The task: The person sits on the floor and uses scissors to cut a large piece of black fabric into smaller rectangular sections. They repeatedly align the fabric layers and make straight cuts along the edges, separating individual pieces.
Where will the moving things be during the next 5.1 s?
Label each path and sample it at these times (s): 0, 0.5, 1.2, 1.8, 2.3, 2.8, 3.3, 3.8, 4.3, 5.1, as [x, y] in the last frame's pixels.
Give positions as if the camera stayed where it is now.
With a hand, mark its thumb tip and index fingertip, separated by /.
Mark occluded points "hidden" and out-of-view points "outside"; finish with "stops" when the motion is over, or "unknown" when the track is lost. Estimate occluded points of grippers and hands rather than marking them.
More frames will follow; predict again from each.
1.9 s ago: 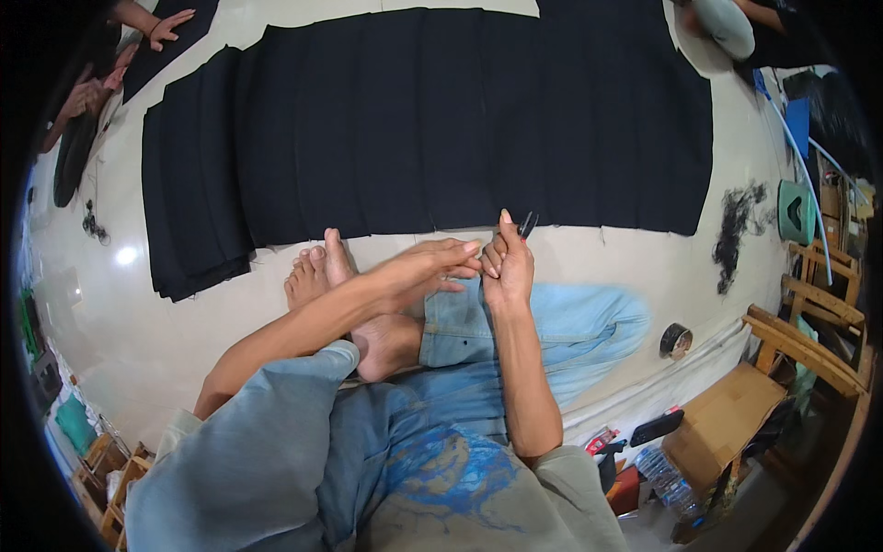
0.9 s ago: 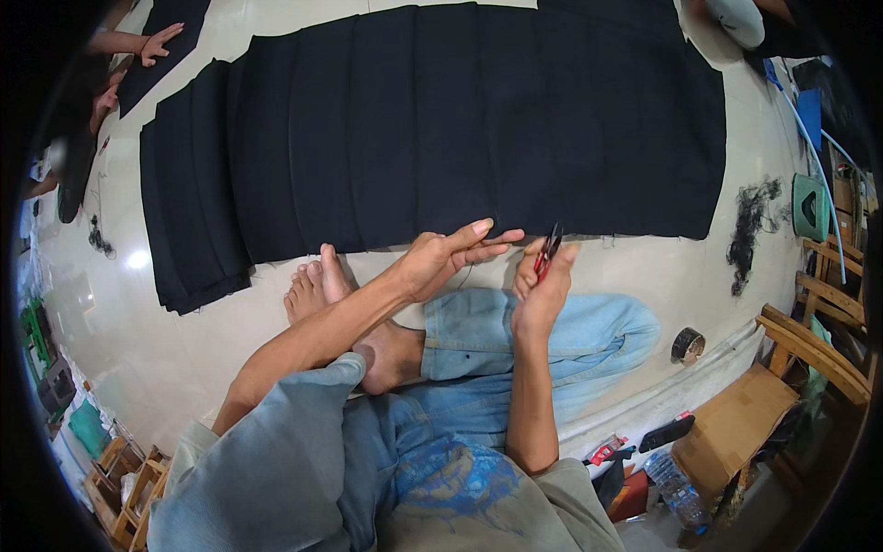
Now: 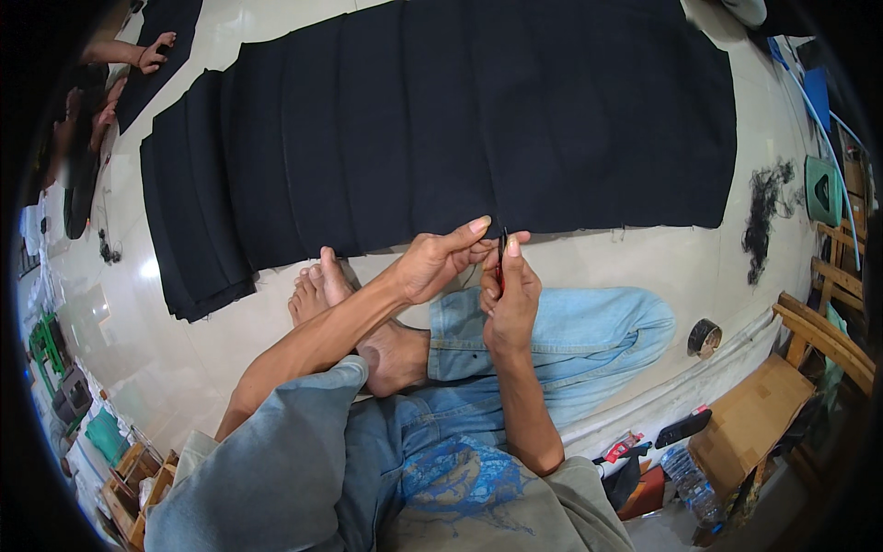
large black fabric strip: [433, 127] [433, 126] [421, 116] [404, 117] [433, 114] [411, 105] [409, 105] [374, 127] [403, 119] [384, 127]
red-handled thread snips: [501, 262] [500, 265] [534, 264] [727, 303] [666, 187] [686, 205] [698, 110] [677, 159] [739, 142] [590, 150]
left hand: [480, 214]/[518, 236] [481, 214]/[514, 238] [480, 200]/[482, 234] [378, 215]/[387, 254] [435, 114]/[436, 71] [284, 132]/[280, 102] [342, 130]/[337, 112] [301, 144]/[296, 119] [318, 129]/[313, 101] [377, 184]/[385, 142]
right hand: [518, 243]/[489, 270] [518, 247]/[489, 271] [507, 244]/[513, 253] [720, 293]/[729, 298] [654, 170]/[663, 181] [668, 193]/[664, 202] [687, 105]/[694, 111] [654, 138]/[655, 150] [728, 123]/[730, 141] [599, 157]/[592, 123]

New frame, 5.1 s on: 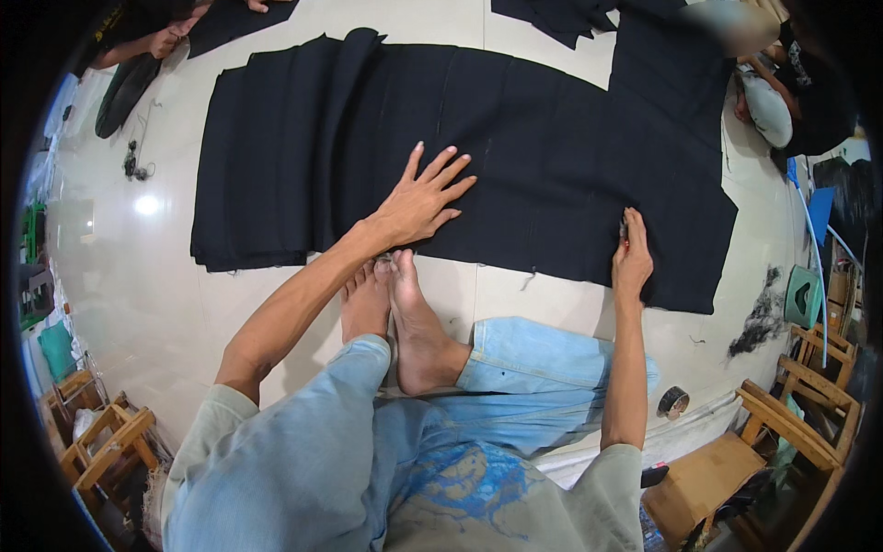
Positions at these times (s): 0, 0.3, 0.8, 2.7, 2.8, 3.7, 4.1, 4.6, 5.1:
large black fabric strip: [462, 159] [449, 155] [454, 160] [482, 169] stops
red-handled thread snips: [624, 232] [594, 251] [585, 268] hidden hidden [565, 297] [574, 298] hidden hidden
left hand: [457, 208]/[476, 175] [418, 202]/[429, 161] [417, 206]/[425, 173] [498, 279]/[498, 288] [498, 279]/[498, 288] [536, 288]/[534, 294] [543, 283]/[541, 290] [541, 288]/[538, 295] [538, 306]/[533, 310]
right hand: [629, 239]/[632, 211] [598, 245]/[598, 223] [569, 258]/[572, 251] [504, 270]/[509, 290] [504, 270]/[509, 290] [551, 286]/[548, 294] [568, 295]/[559, 301] [549, 279]/[559, 301] [569, 284]/[575, 303]

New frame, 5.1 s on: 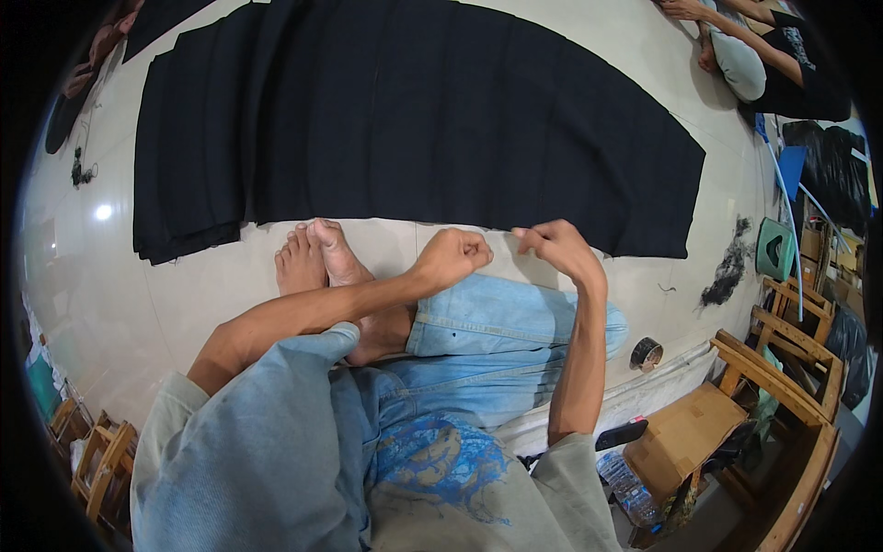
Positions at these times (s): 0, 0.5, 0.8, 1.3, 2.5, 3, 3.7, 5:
large black fabric strip: [414, 115] [414, 115] [414, 115] [414, 115] [387, 108] [391, 106] [379, 108] [413, 113]
red-handled thread snips: hidden hidden hidden [581, 281] [524, 178] [502, 248] [483, 237] [451, 255]
left hand: [489, 258]/[485, 262] [452, 254]/[438, 257] [531, 408]/[592, 378] [422, 252]/[418, 245] [350, 183]/[358, 141] [404, 180]/[416, 179] [440, 194]/[433, 226] [426, 196]/[453, 214]
right hand: [522, 232]/[530, 253] [602, 236]/[577, 247] [566, 232]/[554, 248] [561, 272]/[561, 271] [514, 167]/[499, 178] [491, 228]/[477, 226] [485, 206]/[469, 211] [464, 232]/[436, 251]

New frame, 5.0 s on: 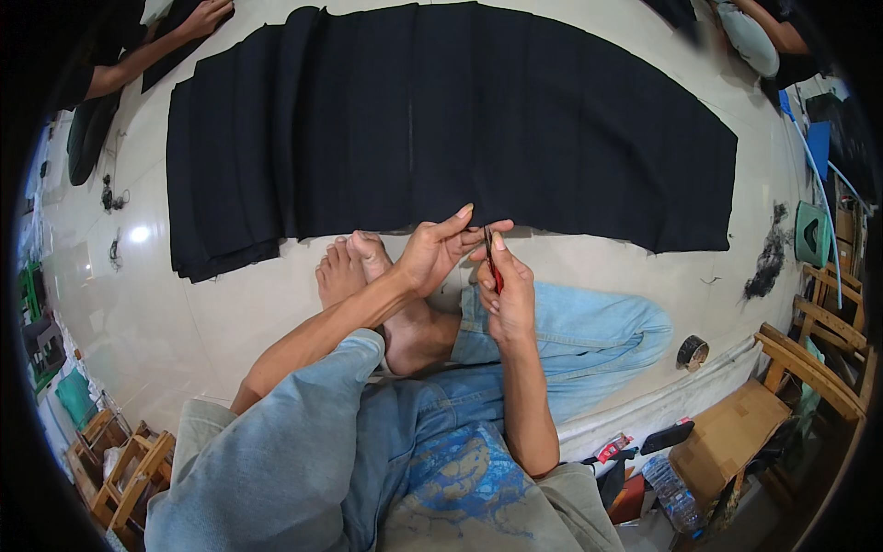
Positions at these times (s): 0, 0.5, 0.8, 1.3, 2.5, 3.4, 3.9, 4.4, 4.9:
large black fabric strip: [441, 121] [438, 122] [436, 122] [436, 121] [455, 122] stops
red-handled thread snips: [493, 262] [491, 256] [492, 258] [490, 254] [578, 233] [515, 272] [517, 263] [516, 261] [547, 288]
left hand: [463, 204]/[492, 220] [467, 208]/[502, 230] [465, 203]/[494, 233] [468, 206]/[503, 228] [515, 204]/[537, 220] [490, 212]/[515, 233] stops
right hand: [503, 238]/[477, 258] [501, 233]/[480, 257] [502, 236]/[481, 259] [499, 229]/[481, 254] [564, 211]/[556, 240] [537, 255]/[500, 267] [527, 242]/[501, 264] [526, 241]/[503, 263] [561, 268]/[522, 273]

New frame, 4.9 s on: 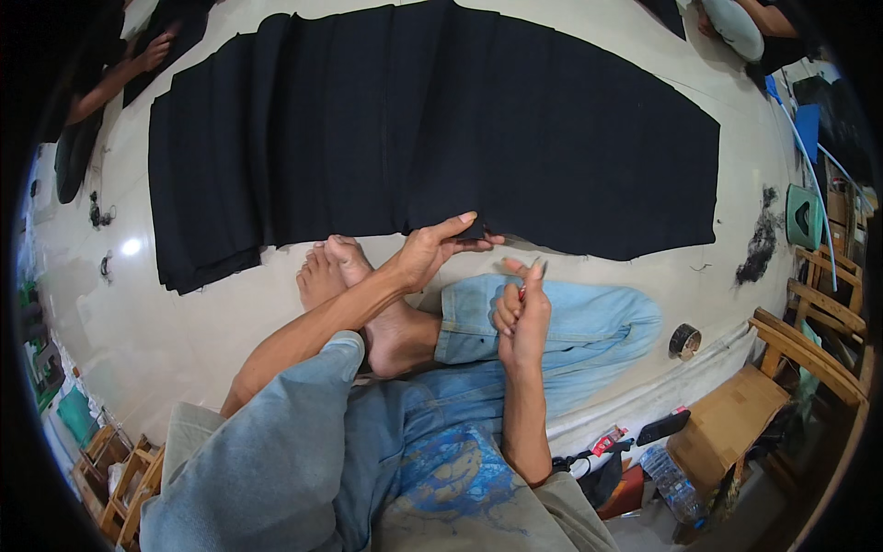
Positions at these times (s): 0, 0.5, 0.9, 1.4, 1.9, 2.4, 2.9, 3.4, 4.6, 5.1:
large black fabric strip: [428, 124] [431, 119] [421, 121] [421, 122] [426, 127] [426, 129] [425, 130] [424, 129] [431, 130] [447, 131]
red-handled thread snips: [528, 283] [560, 240] [568, 248] [524, 287] [491, 275] [494, 270] [494, 271] hidden [542, 286] [514, 308]
left hand: [470, 214]/[489, 230] [441, 182]/[472, 188] [485, 214]/[495, 230] [481, 207]/[493, 235] [473, 203]/[503, 233] [472, 208]/[508, 233] [473, 210]/[507, 242] [473, 212]/[506, 236] [511, 213]/[525, 239] [496, 222]/[510, 251]
right hand: [541, 262]/[502, 268] [552, 217]/[550, 256] [556, 225]/[552, 261] [547, 268]/[503, 278] [511, 253]/[477, 271] stops

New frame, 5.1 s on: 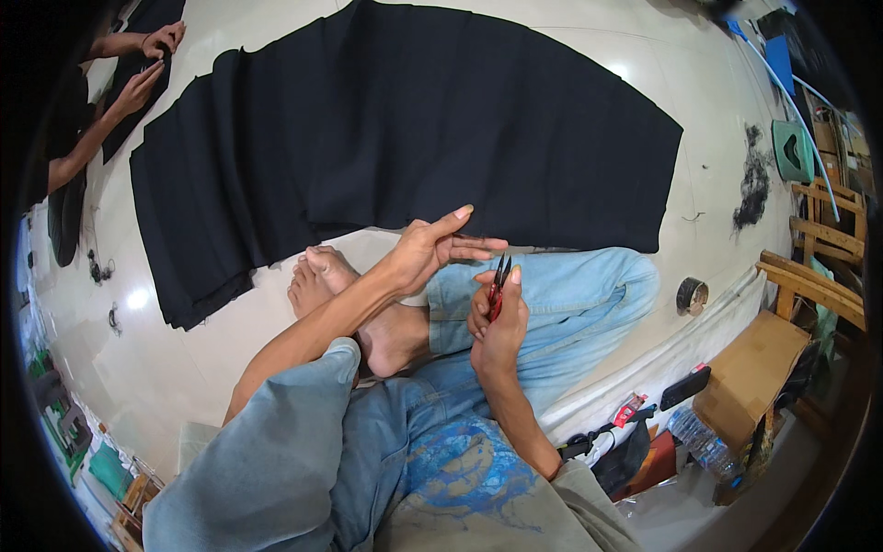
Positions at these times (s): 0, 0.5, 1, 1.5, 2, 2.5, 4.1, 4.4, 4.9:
large black fabric strip: [400, 127] [407, 130] [403, 132] [402, 133] [402, 134] [399, 131] [334, 124] [336, 126] [342, 123]
red-handled thread snips: [498, 287] [481, 276] [483, 274] [482, 276] [483, 271] [477, 294] [512, 200] [507, 198] [478, 226]
left hand: [464, 205]/[485, 231] [461, 208]/[490, 233] [461, 209]/[494, 233] [460, 210]/[492, 232] [462, 211]/[494, 237] [461, 204]/[491, 237] [408, 167]/[407, 125] [463, 203]/[466, 186] [466, 164]/[456, 172]
right hand: [521, 274]/[479, 281] [502, 256]/[468, 276] [501, 254]/[471, 277] [496, 255]/[471, 279] [500, 251]/[471, 275] [500, 272]/[468, 293] [484, 198]/[491, 207] [483, 198]/[487, 207] [466, 213]/[471, 225]

